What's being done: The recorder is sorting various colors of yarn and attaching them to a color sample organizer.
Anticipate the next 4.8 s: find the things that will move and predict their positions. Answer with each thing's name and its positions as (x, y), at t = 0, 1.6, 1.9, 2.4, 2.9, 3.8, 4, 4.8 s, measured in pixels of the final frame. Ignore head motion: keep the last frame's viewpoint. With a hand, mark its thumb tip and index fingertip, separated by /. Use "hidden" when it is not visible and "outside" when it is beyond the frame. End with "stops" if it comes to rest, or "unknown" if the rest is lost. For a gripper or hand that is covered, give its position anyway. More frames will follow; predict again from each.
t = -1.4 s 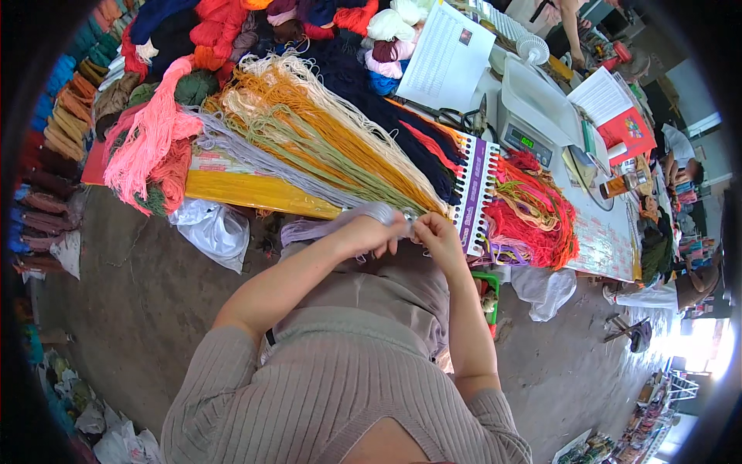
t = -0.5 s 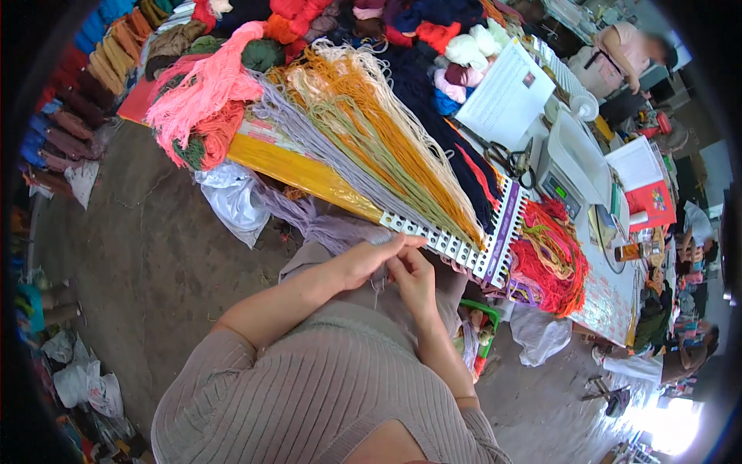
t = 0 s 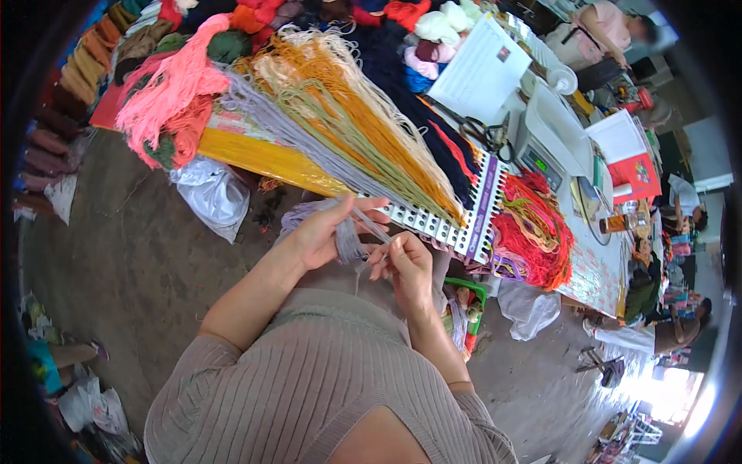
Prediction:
lavender yarn bundle: (347, 235) (334, 208) (383, 228) (388, 192) (379, 187) (374, 243) (371, 241) (363, 230)
left hand: (348, 190)/(383, 202) (373, 178)/(395, 195) (425, 206)/(429, 221) (422, 203)/(422, 209) (407, 194)/(405, 203) (390, 201)/(421, 223) (383, 193)/(417, 213) (372, 181)/(404, 206)
right hand: (398, 238)/(386, 250) (461, 237)/(465, 229) (440, 224)/(439, 224) (437, 224)/(439, 226) (439, 223)/(434, 227) (405, 246)/(398, 248) (419, 248)/(409, 253) (428, 250)/(416, 258)

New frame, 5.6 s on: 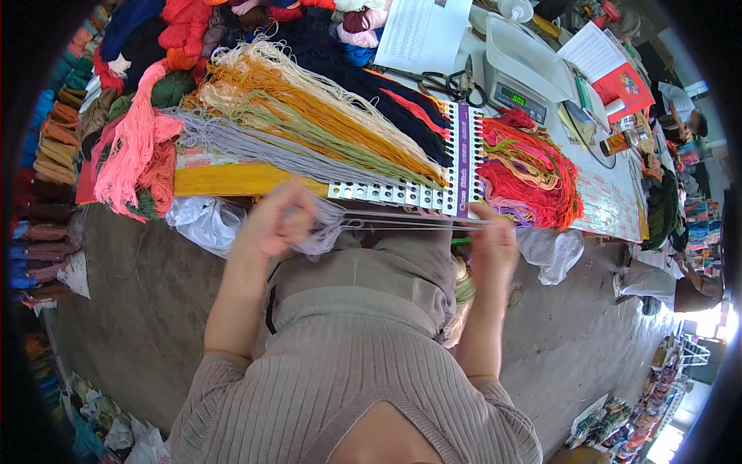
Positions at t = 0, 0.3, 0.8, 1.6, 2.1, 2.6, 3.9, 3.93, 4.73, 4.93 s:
lavender yarn bundle: (318, 224) (207, 210) (344, 215) (366, 173) (344, 178) (293, 206) (342, 215) (340, 215) (334, 207) (352, 193)
white perforated yarn organizer card: (388, 194) (388, 194) (401, 195) (404, 196) (394, 194) stops
left hand: (283, 176)/(300, 208) (135, 185)/(141, 174) (381, 172)/(401, 184) (400, 170)/(402, 174) (366, 164)/(369, 173) (324, 179)/(348, 180) (348, 173)/(385, 189) (348, 172)/(383, 189) (344, 156)/(377, 169) (365, 131)/(383, 143)
right hand: (493, 227)/(486, 221) (615, 288)/(609, 287) (447, 199)/(444, 195) (431, 195)/(433, 196) (432, 192)/(431, 197) (394, 217)/(389, 213) (396, 231)/(393, 237) (391, 235)/(390, 238) (507, 207)/(517, 198) (457, 196)/(463, 190)

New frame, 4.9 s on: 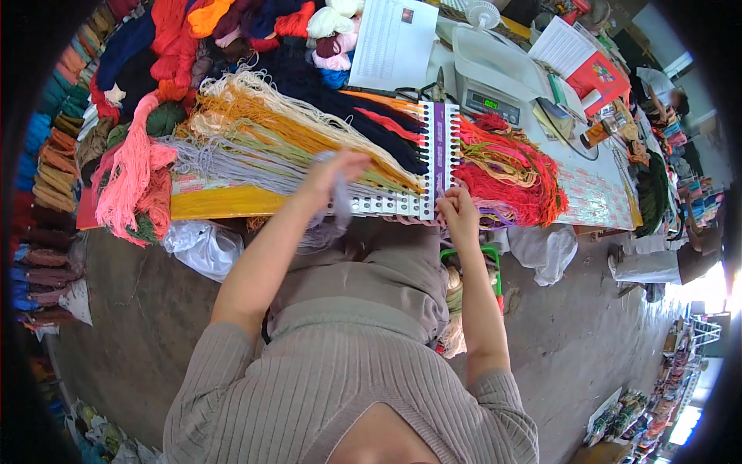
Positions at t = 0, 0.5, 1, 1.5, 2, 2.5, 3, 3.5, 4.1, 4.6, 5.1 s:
lavender yarn bundle: (337, 206) (363, 229) (372, 188) (342, 212) (334, 215) (337, 214) (314, 188) (292, 204) (366, 232) (356, 230) (265, 214)
white perforated yarn organizer card: (371, 205) (380, 204) (406, 210) (397, 204) (389, 198) (379, 202) (389, 204) (374, 202) stops
left hand: (345, 147)/(364, 157) (396, 190)/(409, 200) (402, 199)/(401, 194) (399, 184)/(395, 186) (380, 169)/(379, 176) (349, 114)/(357, 131) (304, 137)/(305, 143) (327, 186)/(347, 189) (366, 180)/(407, 201) (358, 173)/(395, 194) (152, 169)/(157, 169)
right hand: (440, 202)/(445, 196) (428, 203)/(427, 204) (414, 198)/(416, 195) (406, 189)/(413, 187) (404, 192)/(410, 186) (406, 190)/(412, 187) (412, 209)/(426, 195) (387, 227)/(389, 223) (417, 234)/(405, 241) (414, 238)/(407, 246) (619, 299)/(616, 290)

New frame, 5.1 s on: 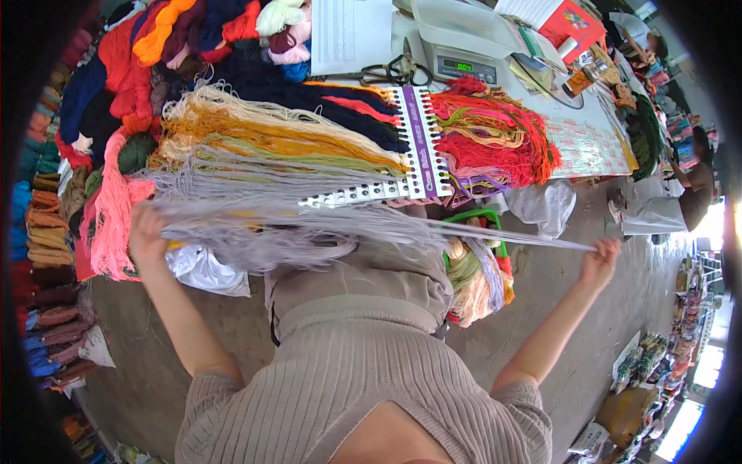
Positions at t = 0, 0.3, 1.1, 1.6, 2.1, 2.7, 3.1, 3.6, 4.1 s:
lavender yarn bundle: (249, 232) (208, 226) (364, 178) (362, 176) (340, 188) (355, 183) (222, 214) (319, 208) (284, 198)
white perforated yarn organizer card: (357, 194) (357, 194) (359, 197) (355, 197) (369, 191) (364, 198) (357, 196) (352, 217) (352, 217)
left hand: (133, 208)/(137, 206) (176, 174)/(201, 145) (411, 178)/(411, 176) (405, 180)/(407, 184) (379, 162)/(382, 163) (397, 183)/(397, 190) (187, 148)/(197, 153) (247, 162)/(312, 203) (246, 254)/(318, 262)
right hand: (623, 251)/(619, 242) (571, 207)/(572, 200) (419, 179)/(420, 177) (415, 180)/(417, 180) (413, 179)/(415, 179) (412, 187)/(417, 181) (407, 190)/(415, 176) (405, 242)/(389, 259) (412, 258)/(411, 257)

